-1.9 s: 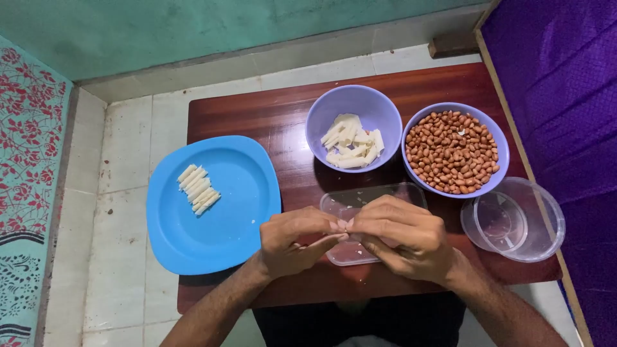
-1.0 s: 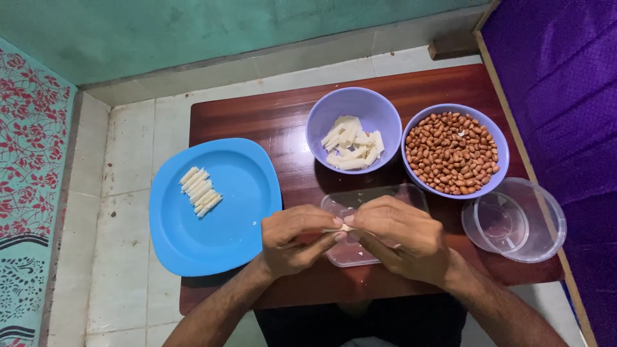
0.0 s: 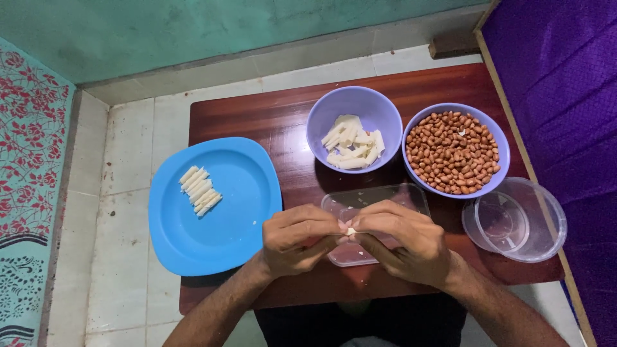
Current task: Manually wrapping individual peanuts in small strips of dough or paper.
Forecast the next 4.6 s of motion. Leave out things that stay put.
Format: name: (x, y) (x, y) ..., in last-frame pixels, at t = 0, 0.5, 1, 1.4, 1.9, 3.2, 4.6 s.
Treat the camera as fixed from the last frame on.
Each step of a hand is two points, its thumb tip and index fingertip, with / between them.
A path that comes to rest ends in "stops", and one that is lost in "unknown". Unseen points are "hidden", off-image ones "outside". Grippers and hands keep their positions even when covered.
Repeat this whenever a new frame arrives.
rolled white dough strip: (349, 232) (351, 231) (340, 235) (338, 237) (335, 231) (323, 217) (194, 214)
left hand: (343, 239)/(342, 230) (346, 237)/(340, 226) (344, 243)/(325, 221) (345, 237)/(341, 230) (341, 230)/(338, 226) (318, 226)/(313, 221) (182, 226)/(180, 222)
right hand: (355, 242)/(357, 225) (354, 242)/(360, 224) (353, 245)/(362, 228) (354, 242)/(349, 232) (351, 231)/(344, 229) (338, 218)/(331, 211) (212, 202)/(213, 199)

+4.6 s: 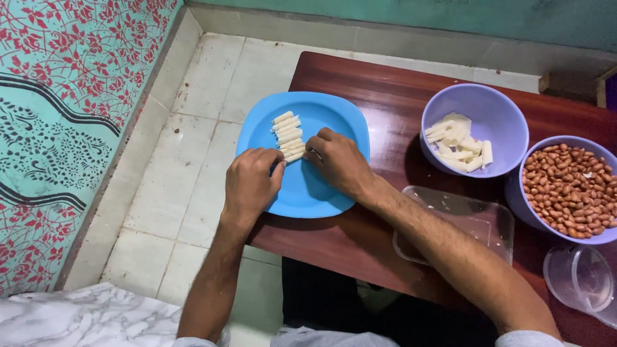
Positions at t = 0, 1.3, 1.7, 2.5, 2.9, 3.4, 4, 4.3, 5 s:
rolled white dough strip: (294, 157) (315, 167) stops
flat white dough piece: hidden hidden hidden (505, 150) (520, 152) (527, 175) (492, 232) (470, 232) (461, 226)
left hand: (279, 164)/(279, 159) (460, 150)/(451, 145) (444, 142)/(459, 144) (492, 158)/(516, 126) (511, 144)/(502, 144) (525, 192)/(514, 169) (471, 232)/(473, 214) (464, 233)/(466, 218) (459, 232)/(464, 220)
right hand: (309, 154)/(311, 151) (501, 150)/(491, 146) (479, 167)/(469, 161) (532, 153)/(518, 143) (538, 151)/(536, 145) (552, 190)/(545, 165) (513, 247)/(512, 220) (494, 245)/(493, 225) (475, 239)/(469, 222)

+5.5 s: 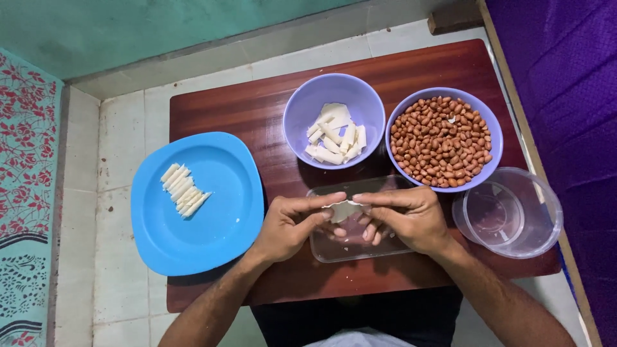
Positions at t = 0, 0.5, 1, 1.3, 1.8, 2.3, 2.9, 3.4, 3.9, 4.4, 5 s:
flat white dough piece: (343, 209) (342, 209) (350, 219) (353, 218) (358, 225) (362, 227) (367, 227) (374, 226) (378, 225) (404, 232) (404, 232)
left hand: (331, 213)/(342, 194) (331, 217)/(332, 183) (341, 227)/(342, 226) (344, 224)/(348, 226) (357, 241)/(355, 238) (352, 240)/(353, 239) (355, 239)/(361, 233) (350, 246)/(362, 241) (347, 246)/(362, 237) (400, 224)/(392, 217) (415, 167)/(421, 139)
right hand: (368, 210)/(361, 198) (367, 211)/(357, 197) (361, 207)/(350, 198) (368, 201)/(347, 189) (354, 202)/(348, 185) (366, 223)/(365, 212) (376, 242)/(373, 230) (452, 172)/(435, 123) (463, 127)/(444, 116) (457, 164)/(445, 152) (452, 173)/(444, 151)

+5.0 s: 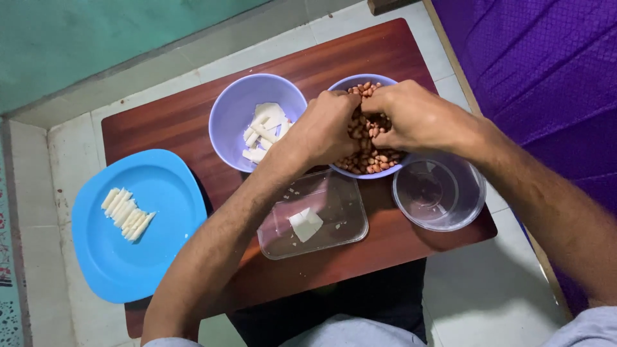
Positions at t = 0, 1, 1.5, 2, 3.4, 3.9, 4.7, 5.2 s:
left hand: (349, 144)/(353, 114) (330, 157)/(345, 121) (343, 133)/(356, 113) (337, 169)/(367, 128) (356, 161)/(349, 109) (354, 157)/(356, 107) (363, 206)/(357, 146) (357, 197)/(347, 141)
right hand: (381, 146)/(371, 125) (414, 122)/(387, 106) (396, 109)/(376, 99) (408, 126)/(378, 115) (385, 126)/(373, 115) (396, 122)/(386, 116) (403, 126)/(387, 123) (397, 151)/(381, 138)

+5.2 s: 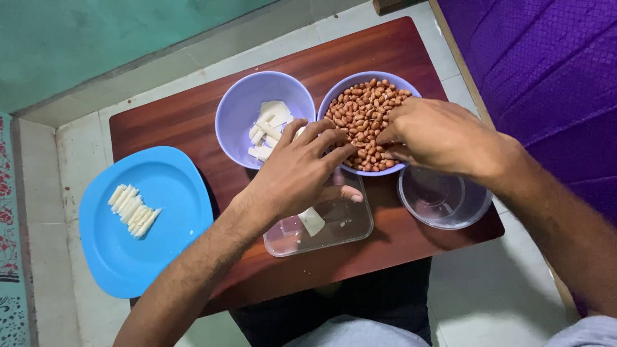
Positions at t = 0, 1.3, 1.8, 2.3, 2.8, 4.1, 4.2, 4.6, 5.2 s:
flat white dough piece: (311, 222) (311, 222) (311, 222) (311, 222) (311, 222) (293, 222) (293, 220) (290, 214) (293, 211)
left hand: (359, 202)/(350, 146) (349, 207)/(344, 126) (354, 216)/(359, 160) (352, 194)/(346, 129) (357, 204)/(358, 147) (295, 240)/(297, 218) (294, 239)/(296, 217) (294, 232)/(289, 223) (293, 226)/(293, 224)
right hand: (399, 156)/(383, 143) (376, 141)/(365, 133) (396, 125)/(382, 116) (375, 155)/(367, 146) (383, 134)/(383, 131) (309, 225)/(300, 226) (309, 223)/(301, 224) (308, 226)/(296, 227) (308, 228)/(303, 221)

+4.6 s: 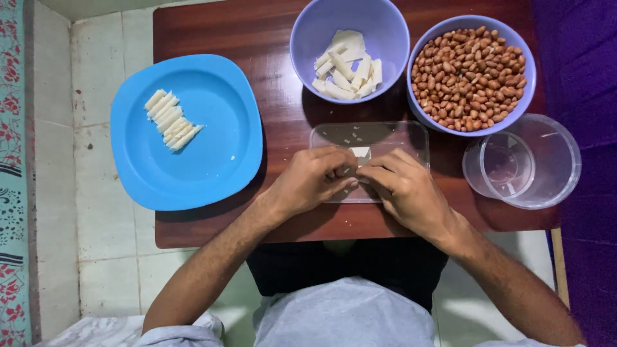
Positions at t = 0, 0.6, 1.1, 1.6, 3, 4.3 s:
right hand: (371, 177)/(359, 175) (368, 179)/(365, 171) (365, 175)/(364, 171) (364, 176)/(364, 173) (366, 177)/(360, 168) (362, 167)/(355, 165)

